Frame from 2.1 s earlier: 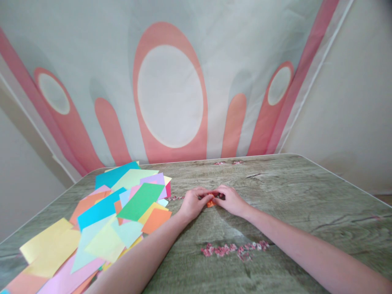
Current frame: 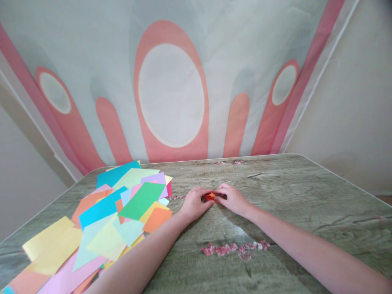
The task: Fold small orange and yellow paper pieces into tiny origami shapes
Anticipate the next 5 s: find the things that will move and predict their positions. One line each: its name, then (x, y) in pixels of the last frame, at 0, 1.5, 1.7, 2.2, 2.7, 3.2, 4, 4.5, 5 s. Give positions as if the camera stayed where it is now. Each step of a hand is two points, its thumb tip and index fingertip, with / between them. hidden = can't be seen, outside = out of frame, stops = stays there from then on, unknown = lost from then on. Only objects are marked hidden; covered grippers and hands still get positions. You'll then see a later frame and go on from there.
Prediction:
right hand: (215, 198)/(211, 194) (218, 197)/(215, 199) (217, 197)/(216, 199) (216, 197)/(216, 200) (216, 197)/(218, 201) (220, 196)/(216, 197) (220, 197)/(217, 198) stops

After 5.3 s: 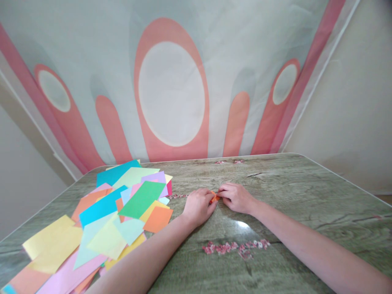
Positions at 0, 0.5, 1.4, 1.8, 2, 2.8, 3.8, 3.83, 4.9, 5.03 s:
left hand: (217, 201)/(216, 200) (215, 200)/(210, 202) (209, 202)/(211, 203) (208, 201)/(215, 199) (210, 201)/(216, 199) (211, 202)/(216, 198) (214, 201)/(215, 201) (214, 201)/(215, 201) (218, 205)/(219, 198) (218, 205)/(219, 197)

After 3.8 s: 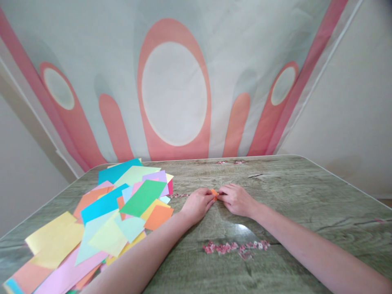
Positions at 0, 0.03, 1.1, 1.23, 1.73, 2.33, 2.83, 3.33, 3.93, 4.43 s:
left hand: (215, 201)/(216, 201) (215, 201)/(216, 201) (218, 205)/(219, 198) (218, 205)/(219, 198) (219, 211)/(218, 204) (218, 215)/(219, 210) (213, 202)/(213, 207) (209, 200)/(214, 193) (209, 197)/(212, 191) (206, 193)/(206, 195)
right hand: (223, 200)/(217, 201) (223, 201)/(217, 201) (225, 193)/(217, 195) (223, 193)/(217, 195) (222, 194)/(218, 197) (230, 202)/(215, 201) (233, 200)/(217, 202) (221, 197)/(216, 193) (218, 194)/(215, 194) (219, 192)/(216, 193)

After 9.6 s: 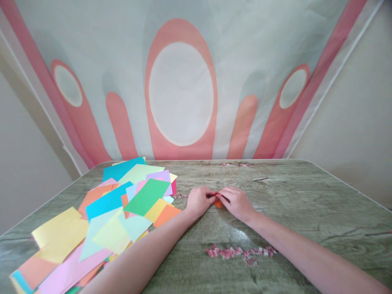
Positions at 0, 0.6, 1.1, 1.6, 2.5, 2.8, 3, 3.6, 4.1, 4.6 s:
left hand: (218, 197)/(217, 196) (218, 199)/(216, 197) (215, 197)/(216, 197) (215, 197)/(214, 199) (214, 198)/(212, 200) (214, 198)/(210, 200) (215, 199)/(211, 200) (214, 198)/(214, 198) (215, 199)/(211, 200) (215, 199)/(211, 201)

